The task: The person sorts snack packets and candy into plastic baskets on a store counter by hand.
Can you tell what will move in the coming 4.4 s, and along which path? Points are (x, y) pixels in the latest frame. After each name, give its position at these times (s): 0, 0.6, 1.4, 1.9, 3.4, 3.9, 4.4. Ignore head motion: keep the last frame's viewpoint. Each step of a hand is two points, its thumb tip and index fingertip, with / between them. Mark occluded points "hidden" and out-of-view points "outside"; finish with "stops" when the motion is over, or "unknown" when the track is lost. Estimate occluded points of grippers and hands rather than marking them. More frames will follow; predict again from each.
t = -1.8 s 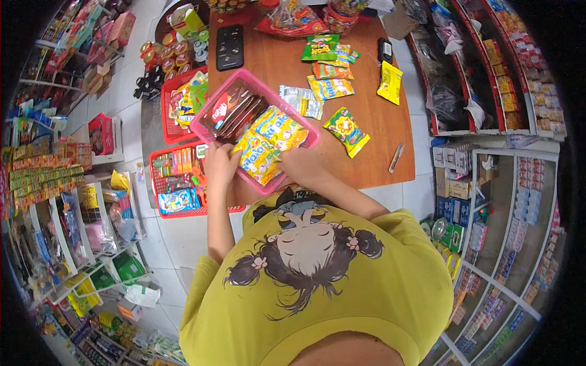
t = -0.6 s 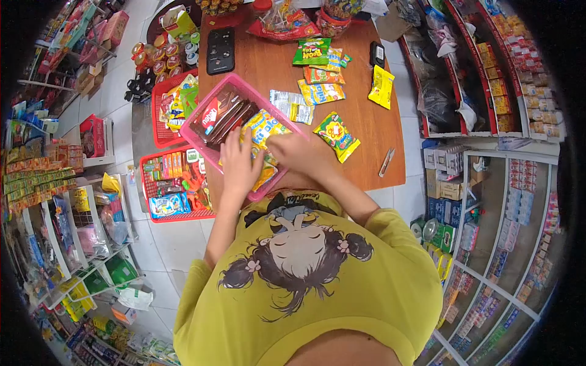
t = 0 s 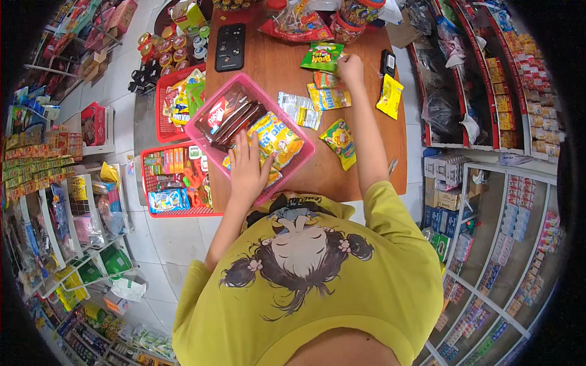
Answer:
green Boom snack packet: (322, 57) (333, 50) (279, 164) (274, 164) (283, 175) (277, 155) (274, 149)
left hand: (270, 158)/(253, 134) (251, 155)/(245, 141) (245, 142)/(241, 128) (276, 168)/(243, 141) (261, 154)/(246, 138) (262, 154)/(249, 136) (259, 155)/(242, 137)
right hand: (337, 56)/(342, 61) (343, 61)/(345, 59) (256, 151)/(250, 154) (263, 140)/(248, 132) (258, 149)/(249, 133) (260, 150)/(251, 135) (270, 128)/(264, 115)

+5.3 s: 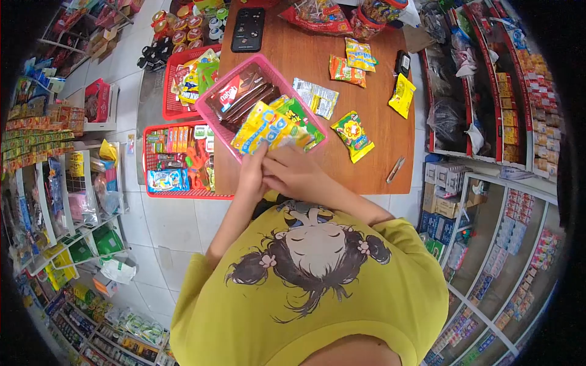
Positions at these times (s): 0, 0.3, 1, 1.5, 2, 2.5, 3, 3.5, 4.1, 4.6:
yellow and blue Kulala packet: (266, 131) (256, 148) (261, 147) (269, 145) (267, 148) (267, 148) hidden hidden hidden hidden
orange snack packet: (347, 71) (347, 71) (347, 71) (347, 71) (342, 67) (325, 71) (259, 151) (259, 148) (264, 145) (267, 147)
left hand: (264, 144)/(273, 141) (253, 152)/(255, 146) (259, 158)/(250, 146) (282, 160)/(265, 130) (240, 148)/(234, 133) (248, 144)/(244, 128) (248, 147)/(247, 137) (262, 154)/(237, 135) (283, 166)/(256, 128) (284, 164)/(257, 129)
right hand: (272, 178)/(267, 168) (282, 161)/(286, 144) (285, 162)/(288, 149) (312, 123)/(313, 117) (347, 80)/(351, 73) (327, 85)/(334, 87) (270, 162)/(273, 133) (273, 164)/(271, 139) (274, 165)/(270, 140) (289, 150)/(287, 134)

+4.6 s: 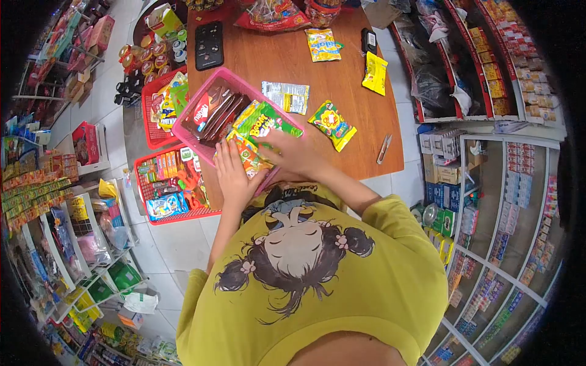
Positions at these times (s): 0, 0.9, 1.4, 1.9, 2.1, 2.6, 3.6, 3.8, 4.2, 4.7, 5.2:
orange snack packet: (248, 156) (246, 167) stops
yellow and blue Kulala packet: (322, 45) (303, 49) (267, 145) (251, 123) (250, 123) (251, 123) (265, 138) (265, 138) (265, 138) hidden hidden
yellow Kulala packet with silver back: (286, 97) (286, 97) (286, 97) (286, 97) (286, 97) (286, 97) (281, 90) (286, 71) (263, 99) (250, 145) (252, 130)
left hand: (266, 168)/(232, 141) (206, 166)/(189, 154) (262, 162)/(228, 139) (263, 161)/(230, 139) (261, 161)/(230, 139) (262, 160)/(231, 139) (210, 160)/(183, 153) (206, 160)/(181, 151) (210, 151)/(206, 136) (221, 150)/(223, 146) (241, 164)/(234, 150)
right hand: (265, 154)/(261, 140) (327, 49)/(318, 40) (238, 138)/(232, 140) (254, 144)/(243, 127) (254, 143)/(243, 127) (252, 143)/(242, 126) (297, 104)/(290, 87) (306, 81)/(303, 73) (291, 93)/(284, 85) (279, 145)/(273, 136) (254, 143)/(245, 132)

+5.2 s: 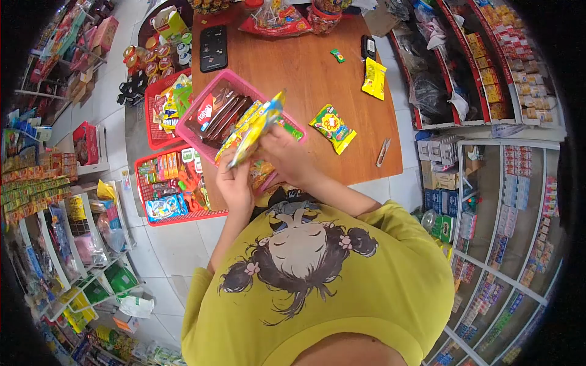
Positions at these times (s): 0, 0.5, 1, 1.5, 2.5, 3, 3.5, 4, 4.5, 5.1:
yellow Kulala packet with silver back: (256, 128) (254, 144) (257, 131) (258, 132) (260, 144) stops
yellow and blue Chupa Chups packet: (374, 79) (374, 79) (374, 79) (374, 79) (291, 62) (208, 131) (215, 131) (220, 130) (215, 122) hidden
green and yellow candy packet: (332, 128) (332, 128) (332, 128) (332, 128) (332, 128) (332, 128) (332, 128) (332, 128) (331, 131) (200, 115)
left hand: (245, 161)/(238, 147) (208, 165)/(205, 159) (272, 154)/(249, 124) unknown
right hand: (259, 140)/(250, 129) (269, 144)/(266, 134) (266, 146)/(271, 133) (266, 144)/(271, 133) (312, 67)/(304, 49) (222, 117)/(206, 120) (236, 112)/(231, 111) (237, 111)/(231, 108) (328, 134)/(336, 116) (208, 121)/(196, 98)

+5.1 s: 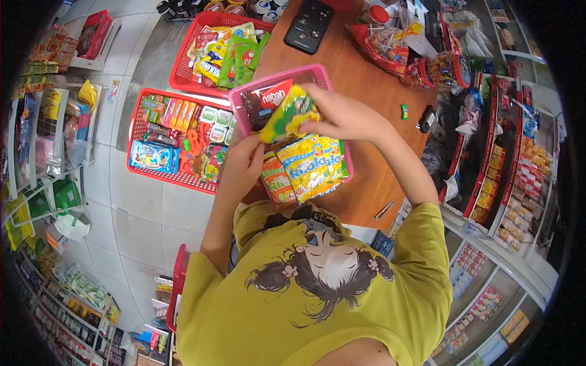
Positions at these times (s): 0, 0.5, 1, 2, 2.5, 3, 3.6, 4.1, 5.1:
yellow and blue Chupa Chups packet: hidden hidden hidden hidden (278, 135) (318, 119) (308, 116) (313, 118) (354, 91)
green and yellow candy packet: (290, 115) (276, 138) (281, 133) (279, 130) (205, 132) (279, 140) (281, 130) (279, 131) (280, 140)
left hand: (261, 148)/(264, 137) (269, 152)/(260, 146) (267, 146)/(254, 150) (254, 148)/(249, 147) (172, 169)/(169, 163) (257, 141)/(260, 133) (271, 123)/(269, 116) (271, 130)/(269, 118) (334, 90)/(332, 64)
right hand: (302, 133)/(298, 91) (296, 146)/(281, 123) (308, 130)/(298, 119) (309, 126)/(297, 111) (284, 135)/(278, 124) (337, 115)/(334, 110) (318, 123)/(314, 107) (317, 118)/(314, 106) (380, 92)/(377, 83)

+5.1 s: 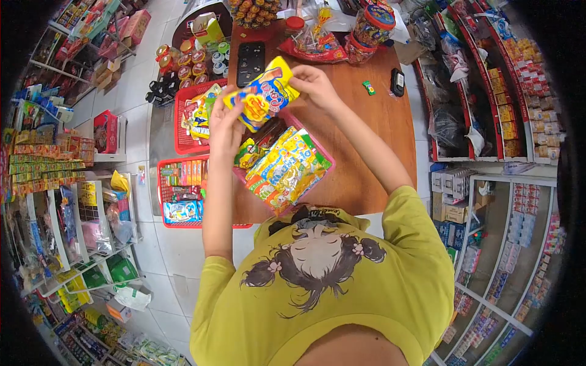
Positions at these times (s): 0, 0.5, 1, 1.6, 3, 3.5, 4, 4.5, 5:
yellow and blue Chupa Chups packet: (263, 94) (263, 118) (266, 117) (271, 128) (266, 137) (264, 133) stops
left hand: (241, 102)/(237, 88) (260, 127)/(253, 112) (258, 124)/(255, 116) (274, 127)/(267, 125) (260, 151)/(248, 153) (256, 154)/(248, 149) (253, 147)/(247, 149) (248, 150)/(245, 139) (215, 169)/(216, 165)
right hand: (289, 82)/(285, 78) (325, 102)/(323, 94) (326, 106)/(324, 100) (289, 125)/(284, 115) (280, 131)/(279, 125) (274, 129)/(269, 117) (272, 125)/(269, 116) (337, 87)/(337, 83) (369, 95)/(375, 96)

